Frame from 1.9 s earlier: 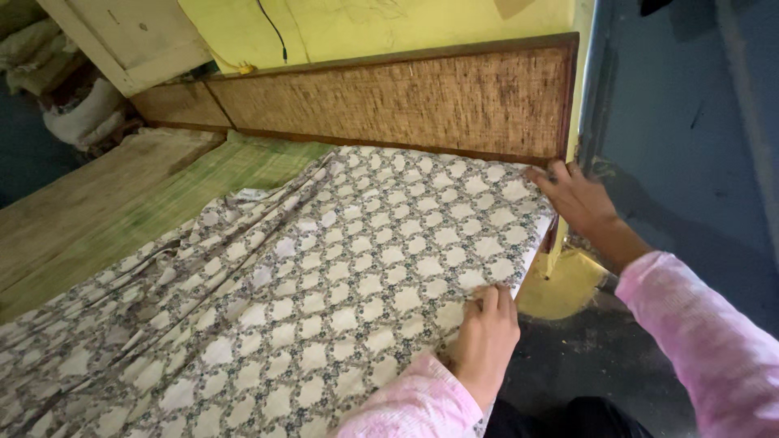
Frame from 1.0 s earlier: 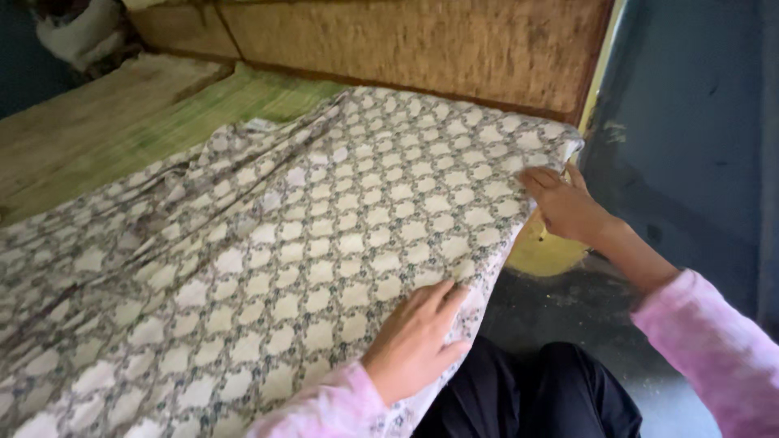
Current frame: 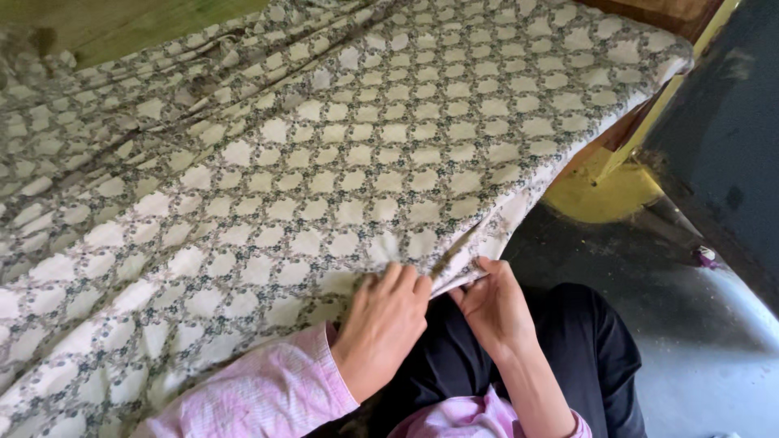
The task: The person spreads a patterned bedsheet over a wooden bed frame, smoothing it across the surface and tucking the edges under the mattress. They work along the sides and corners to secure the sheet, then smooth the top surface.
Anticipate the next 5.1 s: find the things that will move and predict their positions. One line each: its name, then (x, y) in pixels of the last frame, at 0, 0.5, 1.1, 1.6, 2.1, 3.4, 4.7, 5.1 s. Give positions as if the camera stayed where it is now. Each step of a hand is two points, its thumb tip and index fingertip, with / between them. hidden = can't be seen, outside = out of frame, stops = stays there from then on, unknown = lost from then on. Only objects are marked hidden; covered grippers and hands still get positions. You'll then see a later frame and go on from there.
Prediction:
floral patterned bedsheet: (298, 164) (299, 172) (326, 156) (318, 157) (312, 140) (317, 125) (313, 126) (320, 113)
left hand: (417, 313)/(416, 292) (454, 248)/(438, 208) (444, 213)/(444, 200) (436, 202)/(427, 208) (421, 165)/(409, 162) (430, 218)/(444, 204) (456, 166)/(446, 134) (445, 192)/(437, 150)
right hand: (483, 257)/(466, 244) (459, 272)/(450, 262) (465, 267)/(454, 260) (474, 257)/(468, 246) (496, 245)/(536, 206) (605, 91)/(591, 108) (617, 77)/(642, 53) (606, 73)/(606, 45)

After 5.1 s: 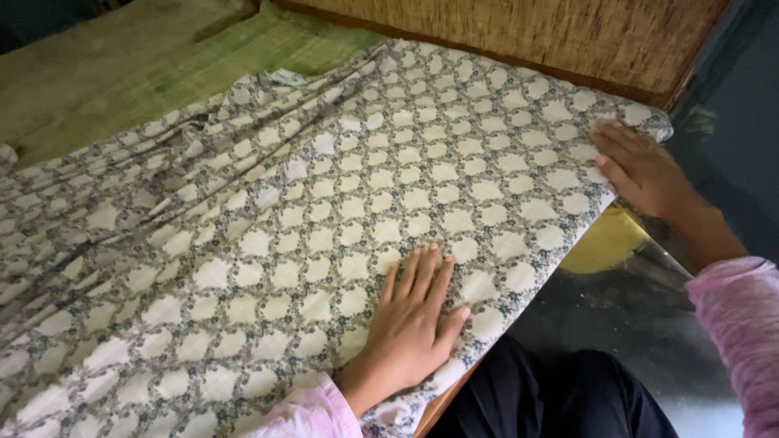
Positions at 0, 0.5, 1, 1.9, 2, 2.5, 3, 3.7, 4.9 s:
floral patterned bedsheet: (304, 225) (253, 262) (223, 265) (359, 253) (362, 252) (221, 338) (75, 412) outside outside
left hand: (460, 311)/(442, 259) (468, 310)/(450, 260) (466, 294)/(445, 252) (459, 399)/(433, 325) (451, 398)/(426, 328) (496, 362)/(468, 299) outside/(397, 417) outside outside
right hand: (600, 161)/(591, 131) (512, 201)/(514, 179) (451, 254)/(445, 225) (496, 251)/(503, 224) (500, 246)/(515, 222) (504, 195)/(508, 171) (520, 251)/(508, 217) outside outside

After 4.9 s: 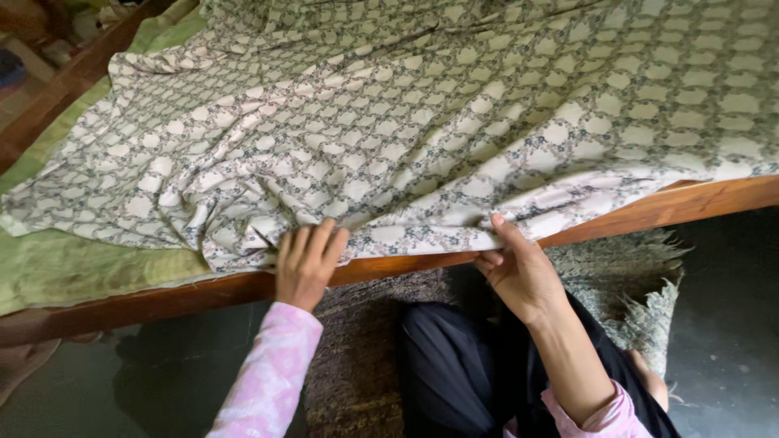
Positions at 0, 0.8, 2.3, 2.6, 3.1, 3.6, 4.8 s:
floral patterned bedsheet: (377, 122) (388, 121) (402, 117) (400, 119) (411, 116) (410, 115) (417, 112)
left hand: (330, 238)/(338, 227) (356, 229)/(353, 238) (392, 151)/(394, 143) (512, 182)/(509, 180) (527, 233)/(535, 222) (561, 207)/(547, 180) (544, 187)/(535, 172)
right hand: (499, 218)/(500, 225) (527, 234)/(522, 235) (482, 252)/(479, 251) (559, 224)/(555, 227) (572, 237)/(570, 227) (557, 228)/(549, 217) (602, 251)/(617, 207)

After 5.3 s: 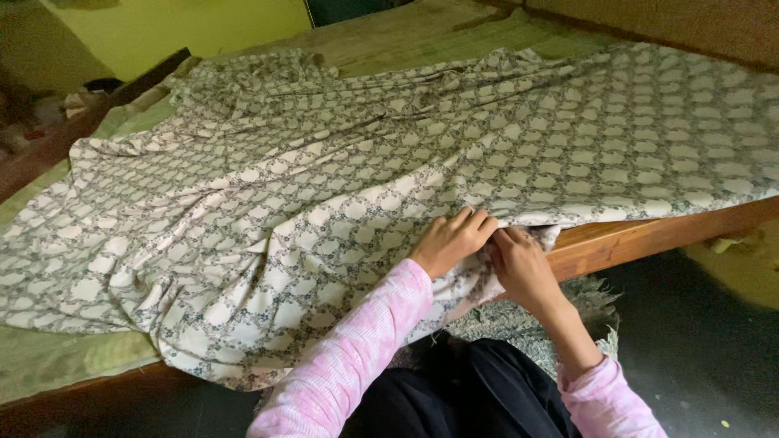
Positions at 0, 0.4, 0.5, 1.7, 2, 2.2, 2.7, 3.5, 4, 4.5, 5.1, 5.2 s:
floral patterned bedsheet: (359, 189) (352, 184) (352, 179) (345, 183) (334, 176) (331, 173) (327, 163) (357, 177) (364, 178) (365, 176) (324, 180) (320, 180)
left hand: (474, 224)/(482, 218) (421, 256)/(421, 235) (406, 259)/(402, 239) (376, 265)/(387, 260) (354, 275)/(344, 253) (323, 268)/(322, 233) (228, 271)/(272, 235) (385, 282)/(376, 254) (336, 273)/(350, 240) (292, 306)/(336, 274) (243, 316)/(242, 289) (160, 312)/(143, 293)
right hand: (491, 251)/(491, 242) (473, 268)/(485, 245) (486, 267)/(494, 246) (474, 184)/(467, 174) (473, 171)/(463, 159) (474, 170)/(466, 159) (478, 176)/(470, 162) (582, 232)/(564, 209) (665, 199)/(630, 180) (670, 220)/(627, 183) (374, 271)/(384, 235) (332, 305)/(334, 268)

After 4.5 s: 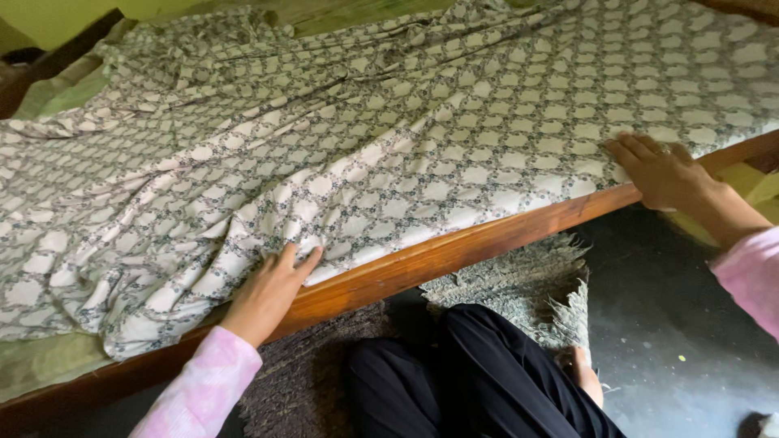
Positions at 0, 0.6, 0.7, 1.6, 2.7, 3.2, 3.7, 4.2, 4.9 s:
floral patterned bedsheet: (341, 146) (297, 151) (292, 152) (256, 167) (217, 179) (176, 185) (158, 192) (170, 175) (172, 175)
left hand: (273, 285)/(317, 250) (221, 299)/(216, 271) (130, 301)/(108, 282) outside/(31, 319) (8, 422)/(2, 407) outside outside outside outside/(5, 331)
right hand: (648, 180)/(608, 143) (356, 246)/(365, 208) (315, 282)/(314, 244) (265, 259)/(261, 231) (262, 248)/(274, 235) (159, 239)/(190, 215) (150, 260)/(148, 237) (124, 167)/(136, 174) (192, 187)/(194, 181)

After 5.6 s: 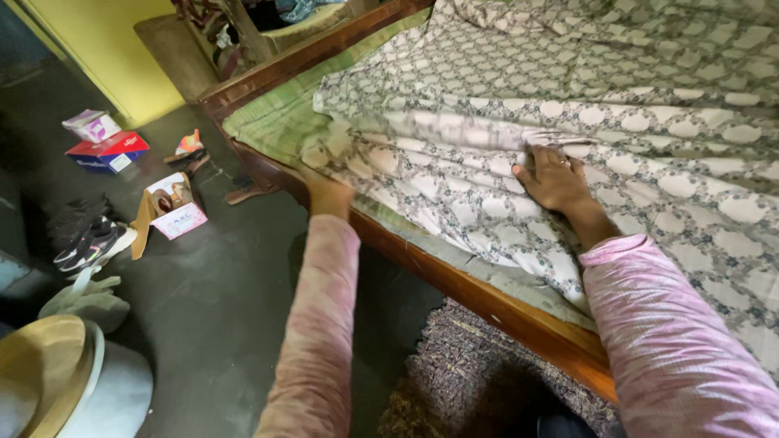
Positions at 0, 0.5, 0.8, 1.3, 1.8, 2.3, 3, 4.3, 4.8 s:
floral patterned bedsheet: (572, 134) (530, 128) (533, 134) (629, 168) (686, 196) (662, 206) (614, 193) (477, 55) (437, 97)
left hand: (304, 147)/(333, 126) (242, 102)/(253, 94) (274, 111)/(273, 117) (447, 247)/(445, 222) (405, 236)/(403, 228) (434, 245)/(428, 226) (455, 308)/(447, 227) (400, 83)/(398, 82) (340, 94)/(339, 101)
right hand: (517, 169)/(533, 150) (509, 174)/(528, 155) (519, 168)/(533, 159) (587, 270)/(582, 246) (550, 354)/(556, 341) (549, 366)/(546, 356) (515, 376)/(566, 270) (396, 72)/(408, 86) (436, 20)/(435, 23)

